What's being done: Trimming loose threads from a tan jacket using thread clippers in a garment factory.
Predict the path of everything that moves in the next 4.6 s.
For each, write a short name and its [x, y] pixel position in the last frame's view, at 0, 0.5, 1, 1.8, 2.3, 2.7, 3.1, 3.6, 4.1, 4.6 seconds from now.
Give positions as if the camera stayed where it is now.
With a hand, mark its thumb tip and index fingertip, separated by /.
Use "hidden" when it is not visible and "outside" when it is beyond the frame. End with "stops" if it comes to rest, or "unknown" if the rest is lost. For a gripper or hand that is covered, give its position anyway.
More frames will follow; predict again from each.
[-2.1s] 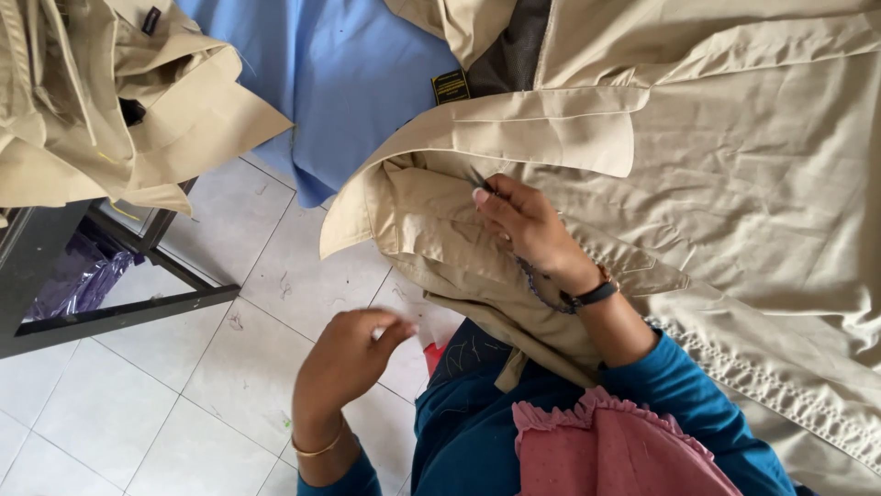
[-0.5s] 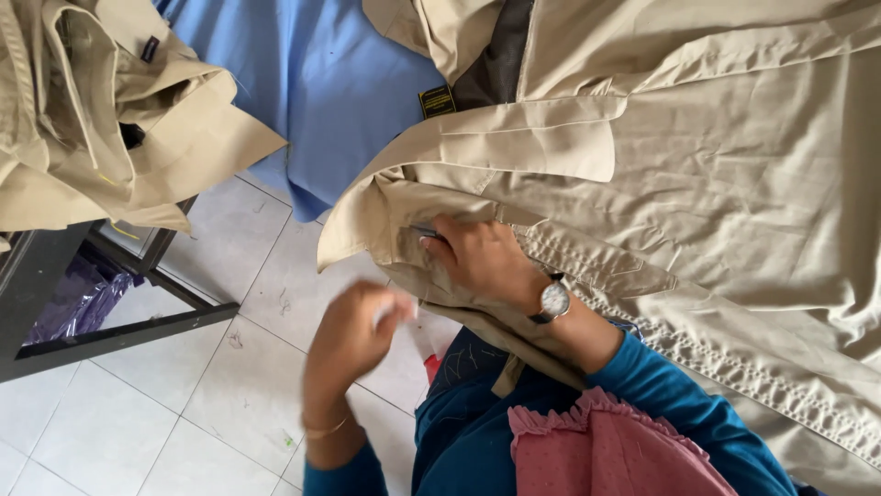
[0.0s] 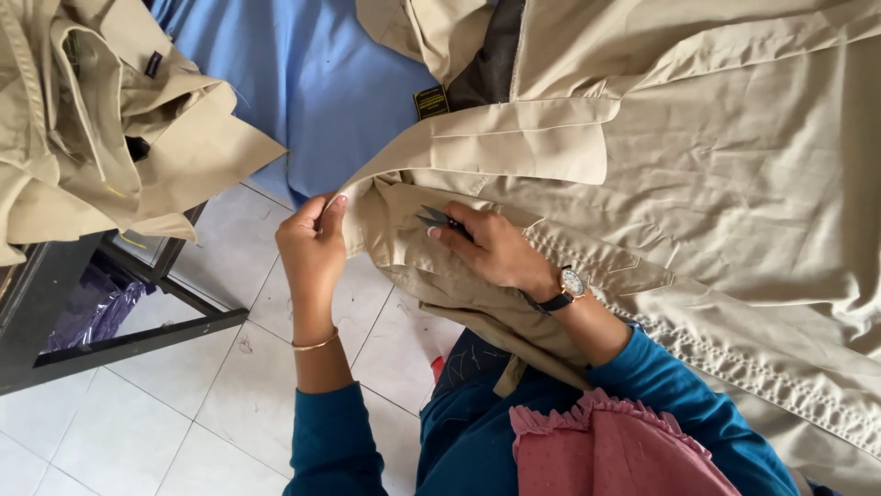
black thread clippers with lanyard: [443, 222] [395, 206] [393, 206] [395, 204] [394, 206] [405, 251] [537, 207] [579, 209] stops
left hand: [342, 202]/[345, 200] [331, 198]/[343, 197] [362, 203]/[360, 199] [364, 199]/[371, 198] [363, 202]/[369, 194] [354, 203]/[357, 193] [379, 194]/[360, 170] [350, 183]/[352, 191] [379, 192]/[361, 167] [349, 207]/[335, 232]
right hand: [437, 235]/[441, 230] [390, 217]/[406, 210] [389, 219]/[404, 213] [391, 218]/[408, 215] [392, 214]/[406, 214] [393, 257]/[406, 253] [532, 211]/[528, 228] [580, 176]/[568, 196] stops

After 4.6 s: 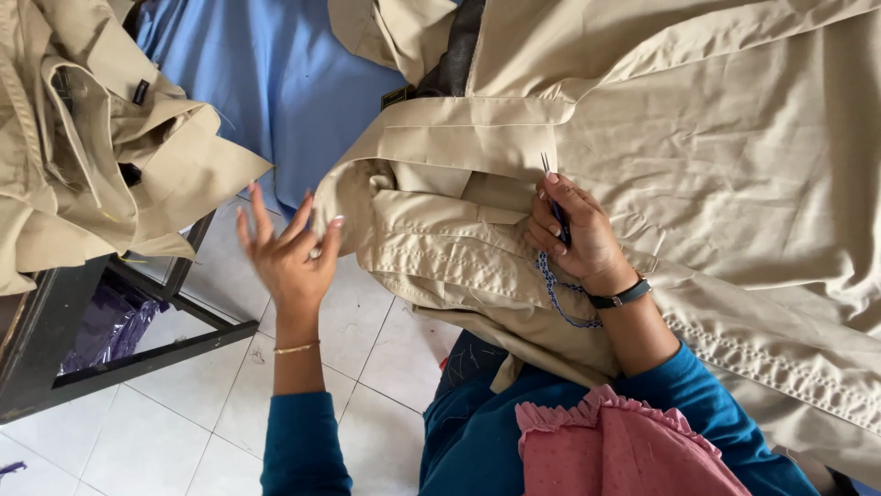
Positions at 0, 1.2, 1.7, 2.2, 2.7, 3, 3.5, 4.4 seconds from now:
black thread clippers with lanyard: [555, 204] [560, 202] [558, 206] [515, 209] [462, 231] stops
left hand: [335, 215]/[322, 240] [416, 242]/[414, 224] [429, 232]/[428, 236] [422, 225]/[431, 230] [427, 232]/[432, 236] [431, 235]/[436, 240] stops
right hand: [556, 175]/[545, 193] [562, 174]/[549, 193] [557, 179]/[546, 195] [502, 225]/[501, 213] [458, 241]/[470, 229] [458, 240]/[468, 233] stops

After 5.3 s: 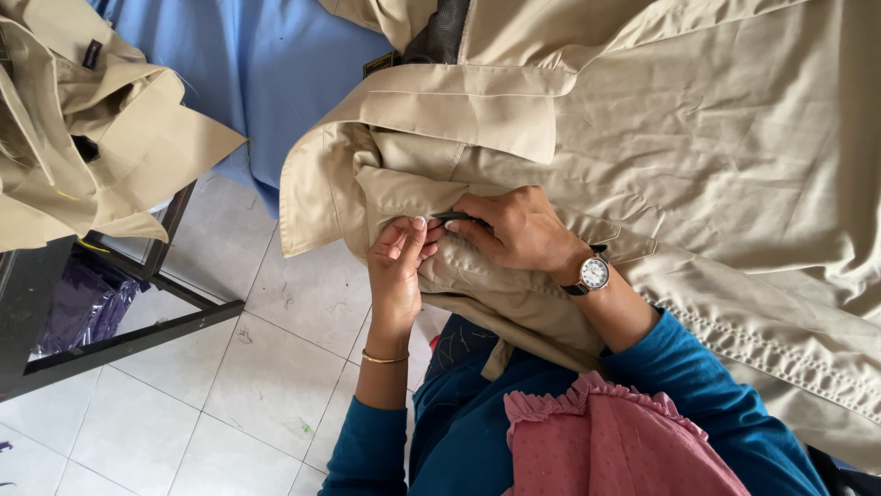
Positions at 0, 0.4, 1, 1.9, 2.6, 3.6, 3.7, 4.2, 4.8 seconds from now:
black thread clippers with lanyard: [456, 218] [461, 237] [491, 218] [446, 277] [527, 231] [492, 212] [491, 212] [547, 178] [517, 200]
left hand: [421, 220]/[428, 225] [420, 218]/[427, 223] [401, 254]/[408, 268] [396, 224]/[385, 181] [478, 204]/[472, 199] [469, 207]/[471, 209] [470, 207]/[472, 210] [475, 197]/[463, 184] [466, 190]/[466, 190]
right hand: [453, 224]/[463, 219] [453, 242]/[457, 236] [459, 232]/[449, 189] [447, 286]/[427, 264] [515, 241]/[523, 227] [492, 221]/[512, 219] [492, 219]/[511, 220] [526, 190]/[530, 191] [507, 206]/[522, 204]

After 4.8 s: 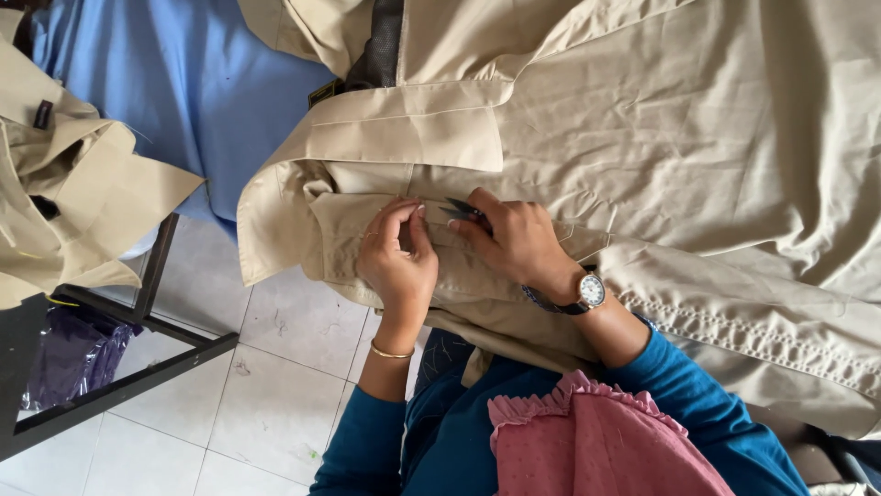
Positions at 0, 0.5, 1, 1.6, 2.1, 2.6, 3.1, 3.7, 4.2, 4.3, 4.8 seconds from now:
black thread clippers with lanyard: [468, 214] [458, 214] [457, 211] [456, 212] [457, 212] [468, 222] [476, 216] [456, 204] [452, 205] [451, 206] [487, 214]
left hand: [418, 209]/[417, 210] [419, 207]/[419, 209] [423, 208]/[422, 211] [422, 207]/[422, 209] [420, 209]/[421, 210] [387, 257]/[395, 281] [435, 207]/[419, 198] [417, 202]/[409, 209] [421, 200]/[413, 207] [421, 200]/[412, 208] [366, 282]/[377, 311]
right hand: [458, 221]/[475, 216] [445, 226]/[466, 205] [443, 223]/[459, 206] [447, 223]/[460, 208] [448, 220]/[459, 207] [458, 233]/[469, 215] [462, 227]/[475, 209] [448, 215]/[460, 194] [443, 212]/[451, 199] [443, 212]/[452, 199] [468, 224]/[480, 209]

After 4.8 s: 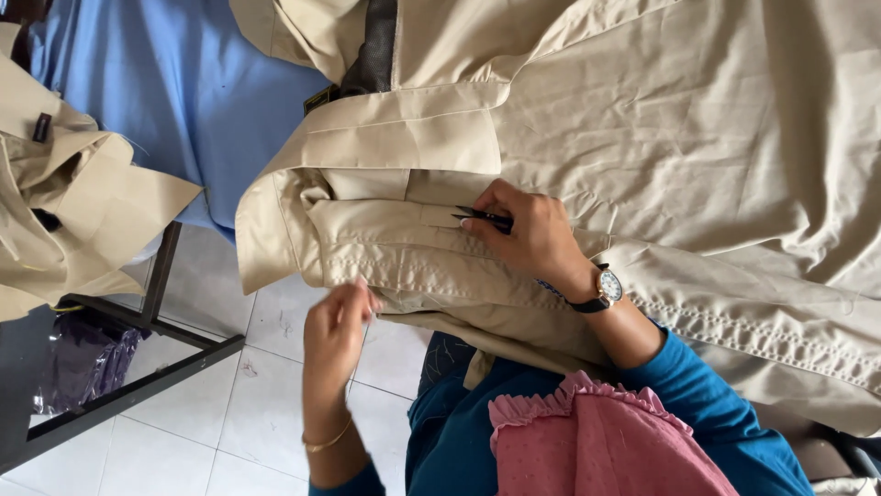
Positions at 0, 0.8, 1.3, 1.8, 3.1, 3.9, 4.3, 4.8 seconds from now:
black thread clippers with lanyard: [483, 216] [475, 221] [473, 242] [475, 246] [432, 222] [419, 234] [441, 216] [437, 212]
left hand: [363, 287]/[375, 316] [403, 239]/[407, 233] [410, 252]/[404, 241] [414, 248]/[411, 246] [416, 248]/[400, 238] [411, 249]/[390, 237] stops
right hand: [465, 227]/[476, 211] [462, 233]/[471, 210] [458, 253]/[456, 221] [457, 267]/[453, 240] [427, 236]/[419, 224] [415, 242]/[420, 230] [432, 232]/[425, 219] [425, 229]/[424, 223]

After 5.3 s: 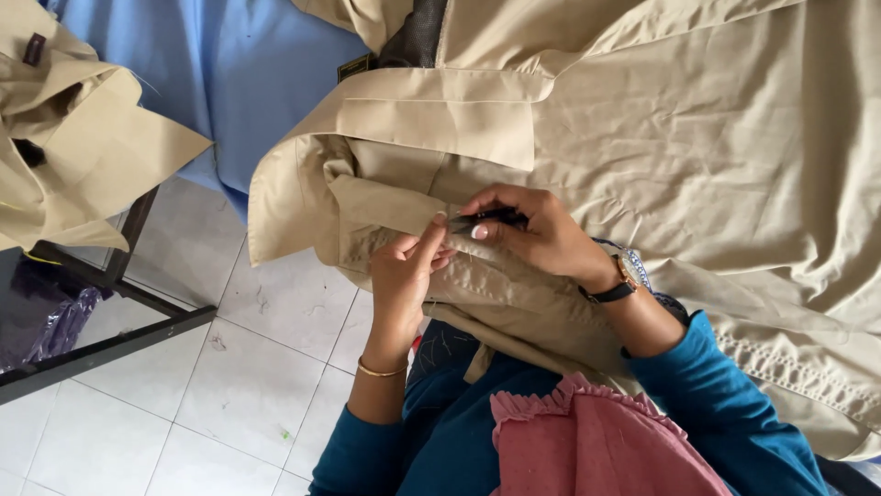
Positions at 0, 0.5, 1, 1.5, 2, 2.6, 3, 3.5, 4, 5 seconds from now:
black thread clippers with lanyard: [485, 220] [483, 217] [482, 217] [482, 223] [491, 220] [480, 206] [467, 200] [461, 195] stops
left hand: [444, 215]/[442, 245] [453, 228]/[444, 218] [452, 236]/[443, 224] [455, 232]/[448, 224] [442, 238]/[444, 236] [434, 229]/[446, 245] [424, 239]/[439, 251] stops
right hand: [471, 231]/[464, 209] [470, 224]/[478, 203] [474, 225]/[483, 209] [473, 226]/[481, 215] [480, 226]/[482, 211] [461, 218]/[461, 211] [454, 226]/[453, 209] [446, 222]/[448, 209] stops

